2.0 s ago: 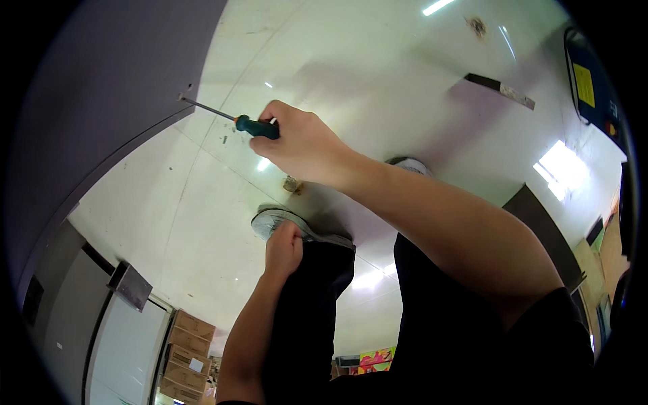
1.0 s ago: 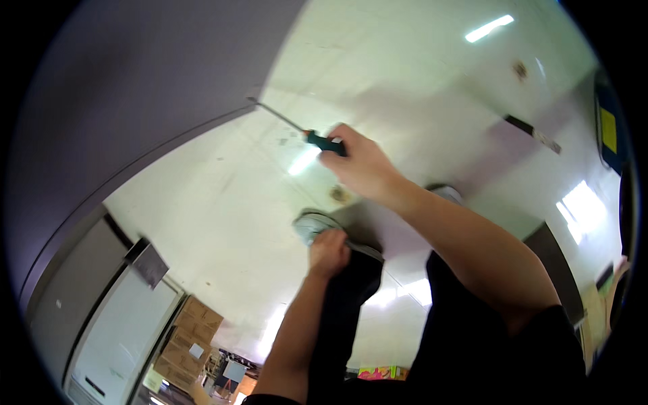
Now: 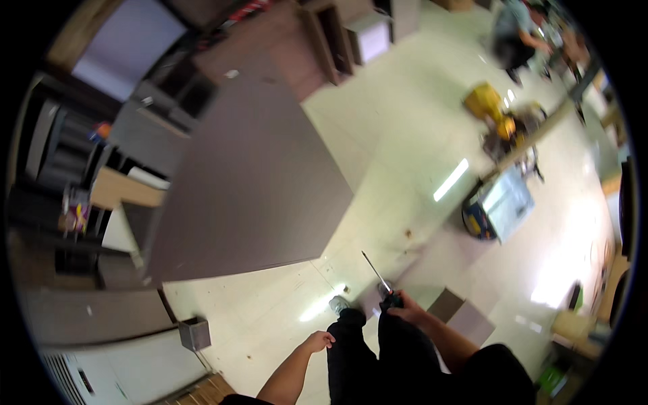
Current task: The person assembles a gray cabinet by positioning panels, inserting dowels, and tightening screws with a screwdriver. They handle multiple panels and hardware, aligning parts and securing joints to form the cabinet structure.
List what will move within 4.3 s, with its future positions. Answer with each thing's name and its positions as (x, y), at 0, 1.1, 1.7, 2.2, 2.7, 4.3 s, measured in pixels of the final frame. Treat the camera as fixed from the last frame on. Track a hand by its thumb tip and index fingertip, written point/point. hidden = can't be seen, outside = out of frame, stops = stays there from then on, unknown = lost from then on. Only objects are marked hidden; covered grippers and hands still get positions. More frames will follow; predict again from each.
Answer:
green-handled screwdriver: (389, 290) (190, 241) (188, 246) (188, 238) (213, 232) (170, 181)
large gray panel with finished edges: (253, 192) (315, 152) (319, 182) (317, 192) (333, 195) (282, 193)
gray panel with raw chipboard edge: (138, 228) (206, 214) (201, 231) (204, 233) (203, 236) (161, 263)
left hand: (331, 338)/(334, 339) (172, 262)/(167, 245) (166, 271)/(161, 266) (147, 272)/(145, 272) (139, 268)/(137, 268) (112, 280)/(109, 280)
right hand: (388, 309)/(391, 298) (197, 235)/(172, 233) (193, 231)/(181, 229) (194, 242)/(182, 228) (222, 233)/(202, 216) (170, 164)/(161, 165)

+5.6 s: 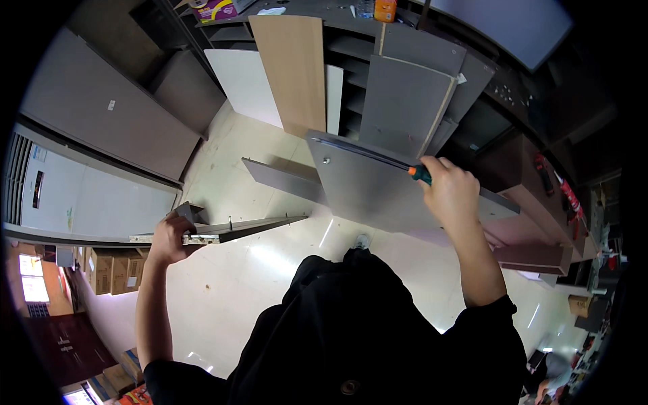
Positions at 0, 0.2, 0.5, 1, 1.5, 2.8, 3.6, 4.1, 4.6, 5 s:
green-handled screwdriver: (409, 169) (420, 138) (431, 96) (426, 55) (423, 57) (414, 194) (470, 176) (453, 172) (432, 157) (439, 136)
large gray panel with finished edges: (395, 200) (397, 182) (396, 151) (400, 134) (397, 128) (393, 201) (377, 193) (393, 184) (389, 175) (383, 171)
gray panel with raw chipboard edge: (223, 231) (223, 234) (218, 232) (219, 234) (217, 232) (219, 189) (215, 189) (215, 185) (212, 163) (204, 147)
left hand: (202, 244)/(192, 233) (206, 247)/(196, 237) (207, 247)/(197, 238) (202, 265)/(195, 251) (203, 267)/(197, 253) (203, 208)/(200, 195) (217, 223)/(211, 208) (212, 221)/(211, 197) (199, 168)/(188, 157) (203, 122)/(192, 118)
right hand: (423, 180)/(428, 166) (426, 150)/(434, 138) (433, 108)/(439, 95) (428, 66)/(434, 57) (424, 67)/(430, 57) (424, 201)/(416, 170) (455, 185)/(455, 172) (437, 181)/(444, 163) (412, 162)/(429, 151) (423, 148)/(440, 135)

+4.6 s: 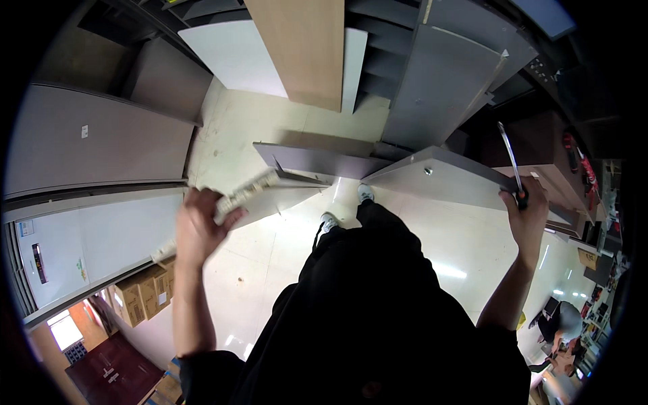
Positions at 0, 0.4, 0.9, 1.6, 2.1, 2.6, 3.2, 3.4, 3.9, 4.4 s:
green-handled screwdriver: (520, 190) (523, 162) (536, 197) (483, 167) (474, 178) (451, 218) (427, 133) (463, 45) stops
large gray panel with finished edges: (461, 184) (453, 177) (450, 199) (454, 218) (454, 218) (413, 205) (467, 185) stops
gray panel with raw chipboard edge: (258, 202) (233, 174) (254, 216) (266, 234) (260, 259) (282, 228) (308, 204) (318, 196) stops
left hand: (243, 214)/(221, 202) (223, 141)/(201, 136) (248, 204)/(222, 200) (266, 248)/(239, 244) (314, 257)/(297, 212) (310, 216)/(301, 217) (282, 233)/(281, 237) (278, 220)/(277, 227) (273, 221)/(270, 227) (275, 220)/(267, 228)
right hand: (501, 193)/(516, 182) (507, 172)/(522, 160) (518, 203)/(517, 195) (485, 179)/(493, 181) (470, 188)/(479, 186) (446, 234)/(445, 208) (425, 138)/(425, 134) (458, 54)/(456, 44) (464, 48)/(466, 39) (462, 45)/(465, 40)

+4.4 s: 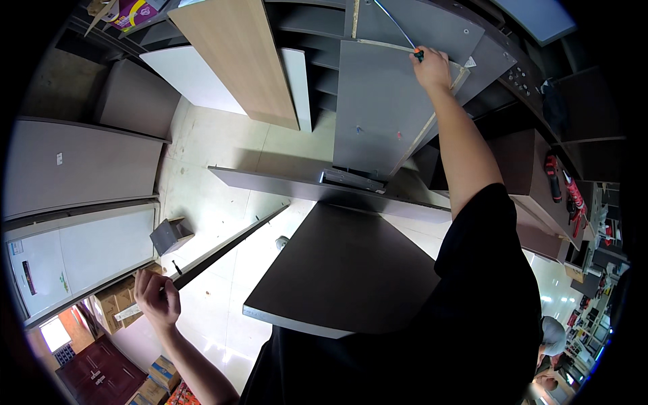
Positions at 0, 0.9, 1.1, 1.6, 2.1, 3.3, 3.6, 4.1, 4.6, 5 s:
gray panel with raw chipboard edge: (208, 259) (208, 262) (208, 262) (208, 261) (203, 259) (178, 245) (175, 246) (180, 245) (177, 245) (177, 240)
left hand: (168, 281)/(164, 287) (168, 281)/(165, 287) (168, 281)/(165, 286) (167, 279)/(164, 284) (167, 284)/(164, 286) (132, 196)/(137, 207) (133, 193)/(138, 207) (133, 196)/(139, 207) (132, 193)/(138, 207) (129, 190)/(136, 203)

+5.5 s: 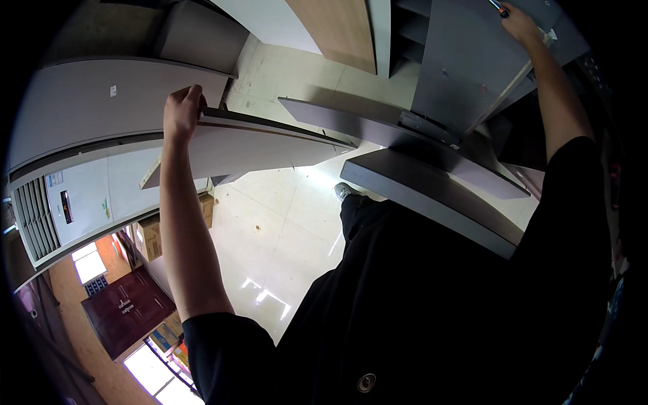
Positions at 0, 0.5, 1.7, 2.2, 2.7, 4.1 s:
gray panel with raw chipboard edge: (238, 145) (243, 143) (283, 156) (285, 161) stops
left hand: (197, 87)/(200, 105) (197, 88)/(202, 107) (196, 169)/(200, 192) (188, 171)/(195, 194) (178, 175)/(184, 196) (177, 172)/(183, 193)

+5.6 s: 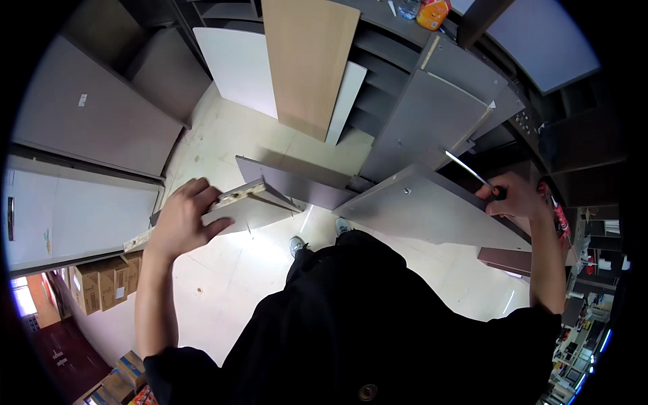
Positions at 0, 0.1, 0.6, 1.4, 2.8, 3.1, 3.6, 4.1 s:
green-handled screwdriver: (491, 188) (489, 193) (466, 229) (442, 230) (429, 215) (428, 217) (428, 223) (429, 228)
large gray panel with finished edges: (430, 210) (427, 207) (414, 224) (408, 225) (435, 230) (433, 229) (437, 233) (437, 237)
gray panel with raw chipboard edge: (233, 211) (224, 219) (210, 241) (277, 232) (317, 292) stops
left hand: (229, 221)/(216, 204) (230, 218)/(221, 201) (245, 234)/(229, 222) (269, 256)/(270, 214) (384, 214)/(387, 221) (385, 214)/(387, 222) (390, 217)/(392, 227) (387, 228)/(385, 236)
right hand: (483, 212)/(483, 202) (485, 219)/(486, 201) (460, 234)/(465, 220) (430, 235)/(424, 211) (427, 221)/(419, 205) (426, 222)/(418, 205) (424, 230)/(418, 210) (428, 229)/(426, 217)

